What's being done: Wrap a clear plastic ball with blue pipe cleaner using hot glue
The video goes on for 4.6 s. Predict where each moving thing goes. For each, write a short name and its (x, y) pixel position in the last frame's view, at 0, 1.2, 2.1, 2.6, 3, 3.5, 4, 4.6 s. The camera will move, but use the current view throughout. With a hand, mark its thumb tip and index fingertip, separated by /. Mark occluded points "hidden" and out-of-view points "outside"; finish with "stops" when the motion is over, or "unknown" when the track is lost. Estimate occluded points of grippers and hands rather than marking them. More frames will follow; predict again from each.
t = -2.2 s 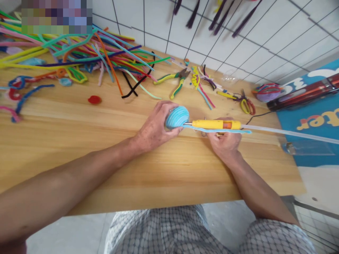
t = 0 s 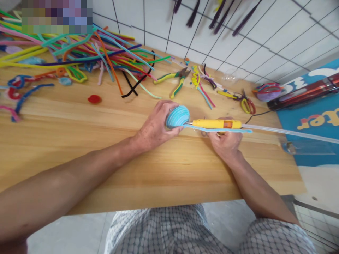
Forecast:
yellow hot glue gun: (220, 125) (220, 125) (240, 106) stops
right hand: (211, 126)/(212, 126) (212, 127)/(213, 127) (233, 118)/(242, 114) (189, 121)/(187, 120) (191, 120)/(190, 121) (187, 121)/(189, 124) stops

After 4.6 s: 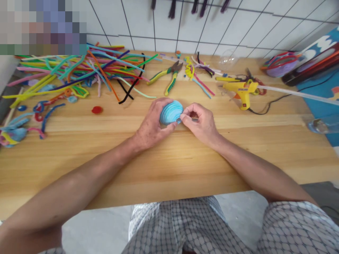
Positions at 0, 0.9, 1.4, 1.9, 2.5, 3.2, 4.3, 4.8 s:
left hand: (178, 125)/(174, 101) (176, 119)/(167, 103) (175, 118)/(164, 103) (176, 122)/(167, 103) (176, 123)/(173, 104) (173, 118)/(167, 102) (176, 120)/(168, 104) (173, 119)/(166, 103)

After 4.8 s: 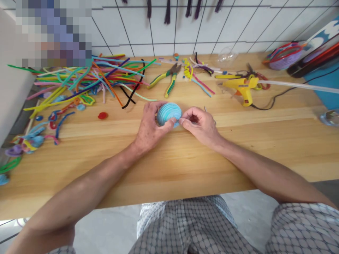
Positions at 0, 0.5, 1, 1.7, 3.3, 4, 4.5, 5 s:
yellow hot glue gun: (245, 86) (245, 86) (245, 86) (245, 86) (252, 81) (211, 103) stops
left hand: (173, 120)/(166, 105) (174, 120)/(168, 103) (177, 124)/(171, 103) (176, 124)/(174, 102) (172, 114)/(161, 100) (172, 114)/(164, 99) stops
right hand: (178, 119)/(183, 122) (179, 118)/(184, 122) (178, 118)/(184, 122) (180, 118)/(186, 121) (234, 93)/(237, 92) (201, 111)/(204, 112) (203, 113)/(205, 114) (205, 113)/(208, 117)

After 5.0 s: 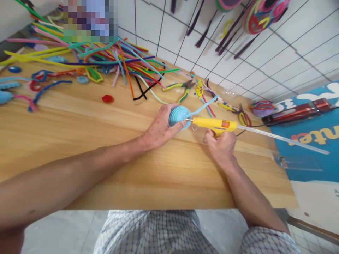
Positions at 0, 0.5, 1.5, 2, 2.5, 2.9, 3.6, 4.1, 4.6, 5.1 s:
yellow hot glue gun: (218, 125) (217, 125) (218, 125) (217, 125) (241, 115) (237, 121) stops
right hand: (209, 131)/(211, 135) (209, 132)/(212, 139) (210, 131)/(213, 139) (208, 132)/(211, 139) (234, 121)/(236, 120) (232, 130)/(239, 127) (195, 121)/(190, 122) (196, 124)/(188, 125) stops

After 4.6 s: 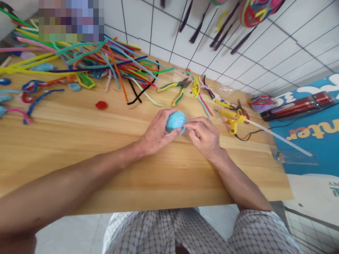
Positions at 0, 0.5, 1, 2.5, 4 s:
clear ball wrapped in blue pipe cleaner: (176, 122) (176, 123) (176, 122) (176, 122) (200, 148)
left hand: (181, 131)/(178, 112) (180, 128)/(178, 112) (179, 129)/(178, 113) (182, 127)/(180, 112) (217, 147)/(192, 143)
right hand: (190, 127)/(182, 127) (190, 128)/(181, 128) (190, 128)/(181, 128) (178, 133)/(181, 124) (210, 153)/(211, 149)

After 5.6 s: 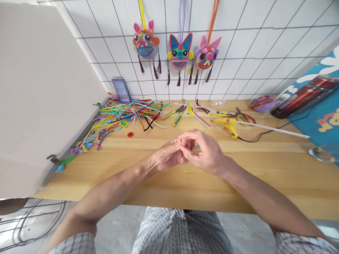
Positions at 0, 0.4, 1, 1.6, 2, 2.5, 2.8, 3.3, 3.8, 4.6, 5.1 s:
clear ball wrapped in blue pipe cleaner: (183, 145) (179, 143) (177, 145) (177, 146) (175, 145) (175, 145) (174, 144) (174, 146) (174, 145) (175, 144) (180, 146)
right hand: (182, 145)/(177, 139) (177, 143)/(171, 136) (177, 144)/(171, 137) (177, 146)/(171, 138) (176, 146)/(172, 139) (175, 147)/(171, 140) (175, 147)/(171, 138) (175, 148)/(170, 141) (175, 149)/(171, 142) (180, 143)/(175, 136) (189, 142)/(185, 141)

